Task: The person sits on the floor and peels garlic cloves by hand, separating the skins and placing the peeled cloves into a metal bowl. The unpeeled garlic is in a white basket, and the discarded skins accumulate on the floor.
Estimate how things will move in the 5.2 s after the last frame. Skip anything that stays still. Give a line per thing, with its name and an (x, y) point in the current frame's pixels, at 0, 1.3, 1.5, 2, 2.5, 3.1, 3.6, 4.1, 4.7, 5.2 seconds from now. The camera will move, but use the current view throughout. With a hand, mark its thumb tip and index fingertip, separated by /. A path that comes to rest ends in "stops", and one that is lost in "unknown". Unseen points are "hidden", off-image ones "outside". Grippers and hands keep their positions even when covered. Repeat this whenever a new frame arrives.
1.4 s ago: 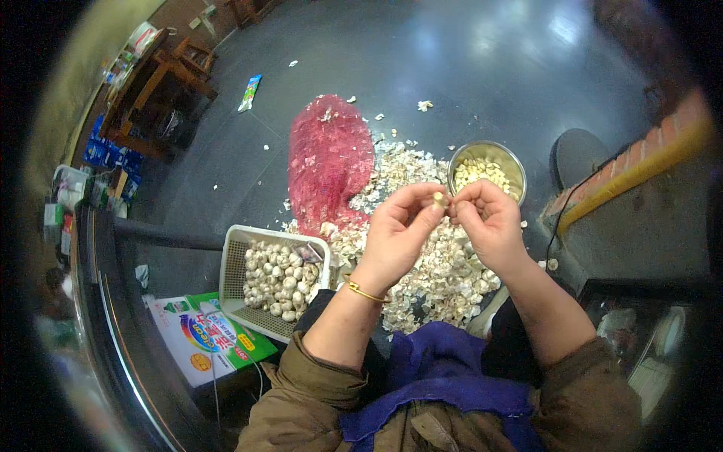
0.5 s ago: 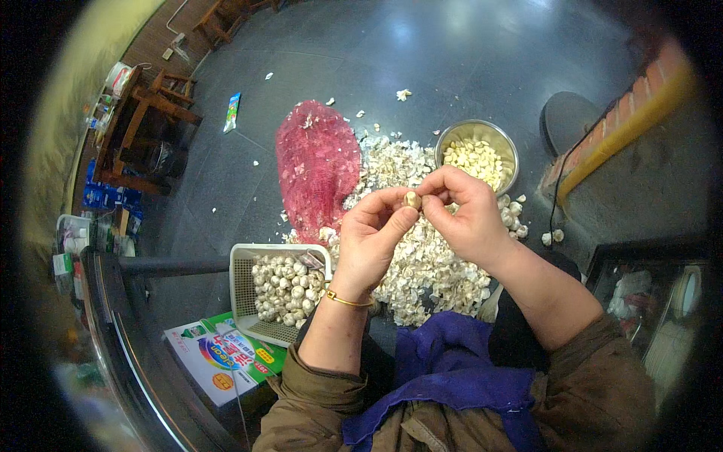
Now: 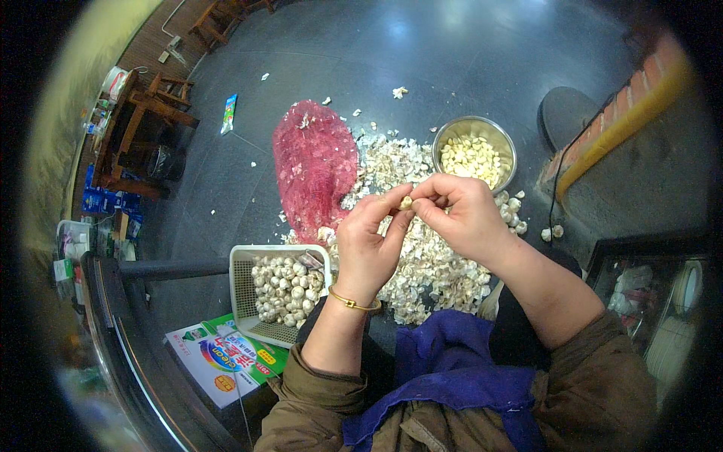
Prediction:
pale yellow garlic clove: (406, 203) (405, 203) (404, 203) (403, 203) (407, 205) (391, 196) (407, 206) (407, 210) (402, 197) (407, 202)
right hand: (418, 202)/(418, 203) (420, 202)/(422, 201) (419, 198)/(424, 197) (418, 200)/(417, 200) (419, 206)/(427, 205) (428, 183)/(430, 187) (419, 203)/(421, 203) (421, 206)/(425, 207) (427, 194)/(431, 199) (421, 196)/(424, 194)

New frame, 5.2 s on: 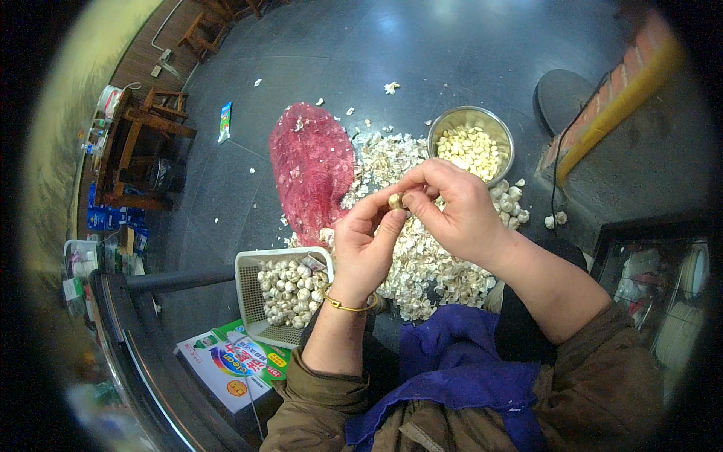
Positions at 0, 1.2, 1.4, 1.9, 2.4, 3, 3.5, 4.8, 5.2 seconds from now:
left hand: (403, 211)/(401, 185) (384, 209)/(398, 192) (379, 207)/(391, 189) (392, 207)/(395, 188) (381, 208)/(398, 200) (385, 210)/(402, 204) (381, 207)/(401, 203) (387, 208)/(404, 200) (390, 210)/(401, 199)
right hand: (407, 195)/(411, 193) (416, 178)/(412, 172) (413, 185)/(408, 178) (409, 201)/(402, 190) (401, 219)/(397, 200) (401, 223)/(402, 207) (404, 223)/(409, 207) (407, 219)/(411, 200) (409, 216)/(411, 206)

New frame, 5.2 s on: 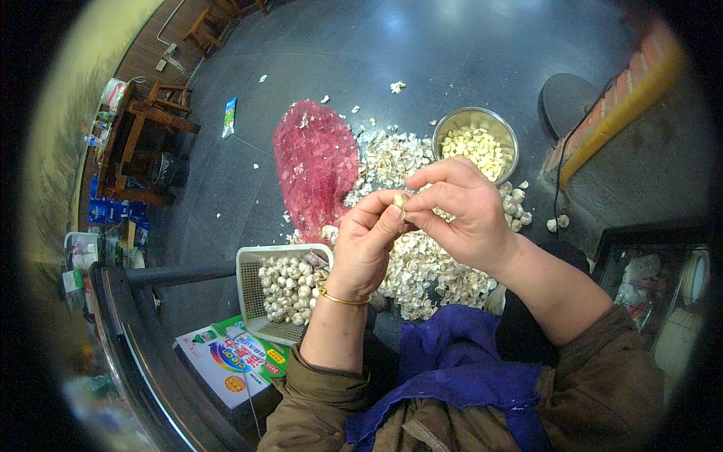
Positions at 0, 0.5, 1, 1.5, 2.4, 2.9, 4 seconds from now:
pale yellow garlic clove: (400, 201) (378, 189) (405, 196) (405, 200) (405, 202) (407, 203) (407, 194)
left hand: (396, 208)/(407, 197) (365, 192)/(384, 177) (404, 206)/(402, 183) (406, 209)/(402, 187) (406, 209)/(402, 191) (408, 209)/(404, 191) (397, 200)/(404, 187)
right hand: (415, 214)/(417, 203) (419, 199)/(431, 194) (412, 203)/(419, 195) (417, 205)/(422, 202) (416, 202)/(421, 206) (419, 200)/(425, 204) (416, 205)/(410, 190)

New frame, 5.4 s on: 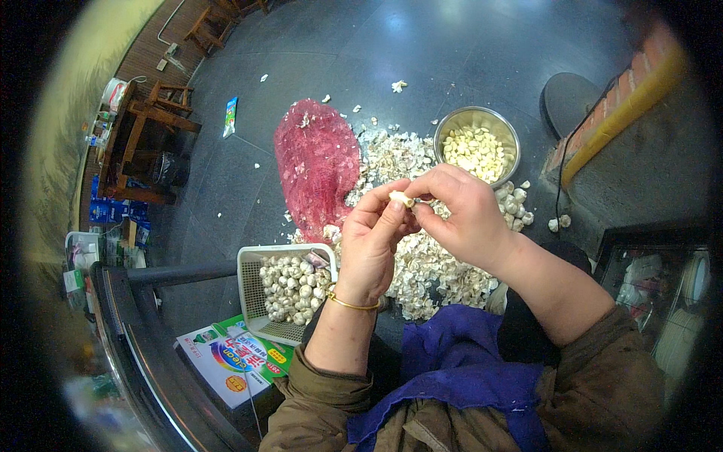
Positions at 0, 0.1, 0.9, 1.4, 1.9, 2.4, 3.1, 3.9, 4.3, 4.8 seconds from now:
white garlic clove: (401, 199) (401, 200) (401, 197) (405, 199) (399, 203) (375, 204) hidden hidden hidden hidden
left hand: (399, 198)/(405, 182) (397, 201)/(402, 182) (400, 203)/(396, 181) (409, 210)/(399, 188) (385, 199)/(400, 192) (374, 197)/(396, 193) (208, 243)/(217, 237) (399, 260)/(383, 226) (314, 233)/(297, 207) (232, 244)/(240, 224)
right hand: (418, 206)/(414, 193) (418, 206)/(414, 193) (419, 197)/(413, 188) (425, 197)/(426, 196) (428, 193)/(430, 196) (425, 197)/(427, 199) (434, 225)/(433, 203) (438, 225)/(417, 245) (519, 155)/(505, 164) (453, 227)/(447, 222)

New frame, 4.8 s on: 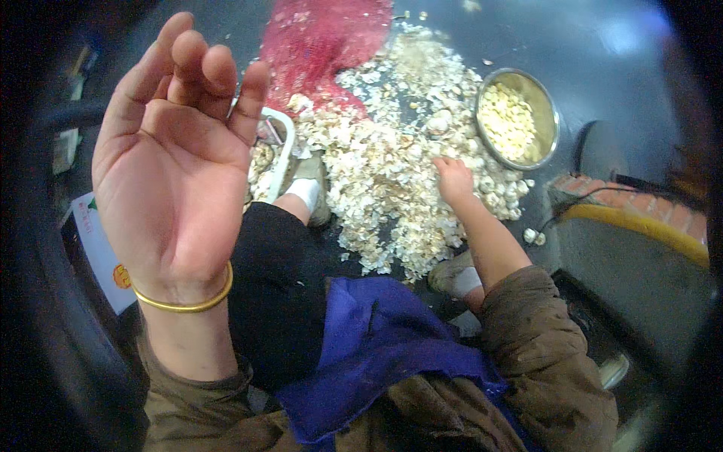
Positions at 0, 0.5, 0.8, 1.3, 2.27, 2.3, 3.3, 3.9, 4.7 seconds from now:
left hand: (140, 64)/(185, 17) (539, 176)/(550, 165) (534, 190)/(503, 139) (474, 195)/(499, 194) (417, 147)/(468, 155) (418, 149)/(468, 158) (403, 168)/(448, 192) (408, 163)/(455, 182) (468, 203)/(440, 189)
right hand: (440, 173)/(436, 164) (453, 184)/(449, 177) (519, 193)/(516, 171) (484, 227)/(473, 194) (453, 178)/(432, 156) (453, 181)/(432, 160) (501, 169)/(485, 162) (436, 240)/(443, 188) (462, 213)/(463, 202)

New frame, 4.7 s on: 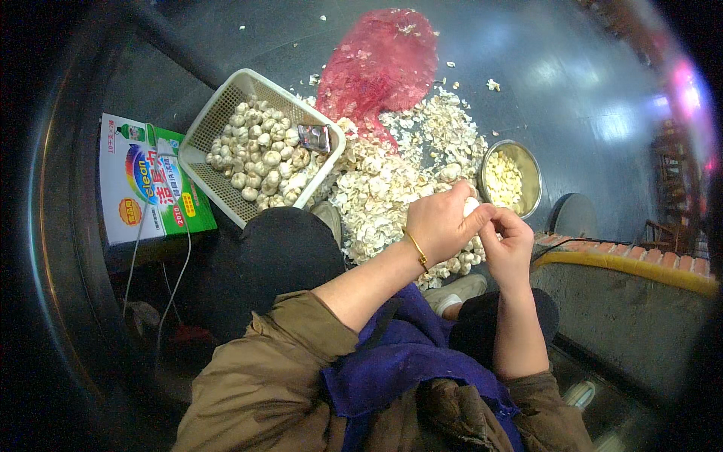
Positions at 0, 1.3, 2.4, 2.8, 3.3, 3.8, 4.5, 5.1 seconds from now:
white garlic bulb: (471, 208) (482, 208) (478, 210) (481, 216) (482, 218) hidden hidden hidden
left hand: (488, 207)/(468, 201) (469, 180)/(485, 204) (468, 187)/(485, 201) (478, 198)/(475, 213) (479, 200)/(474, 214) (481, 197)/(481, 204) (485, 207)/(489, 192) (495, 213)/(499, 208)
right hand: (481, 218)/(480, 212) (481, 218)/(491, 196) (475, 212)/(484, 198) (477, 217)/(480, 206) (486, 214)/(480, 207) (517, 199)/(506, 196) (506, 202)/(497, 199) (504, 206)/(495, 221)

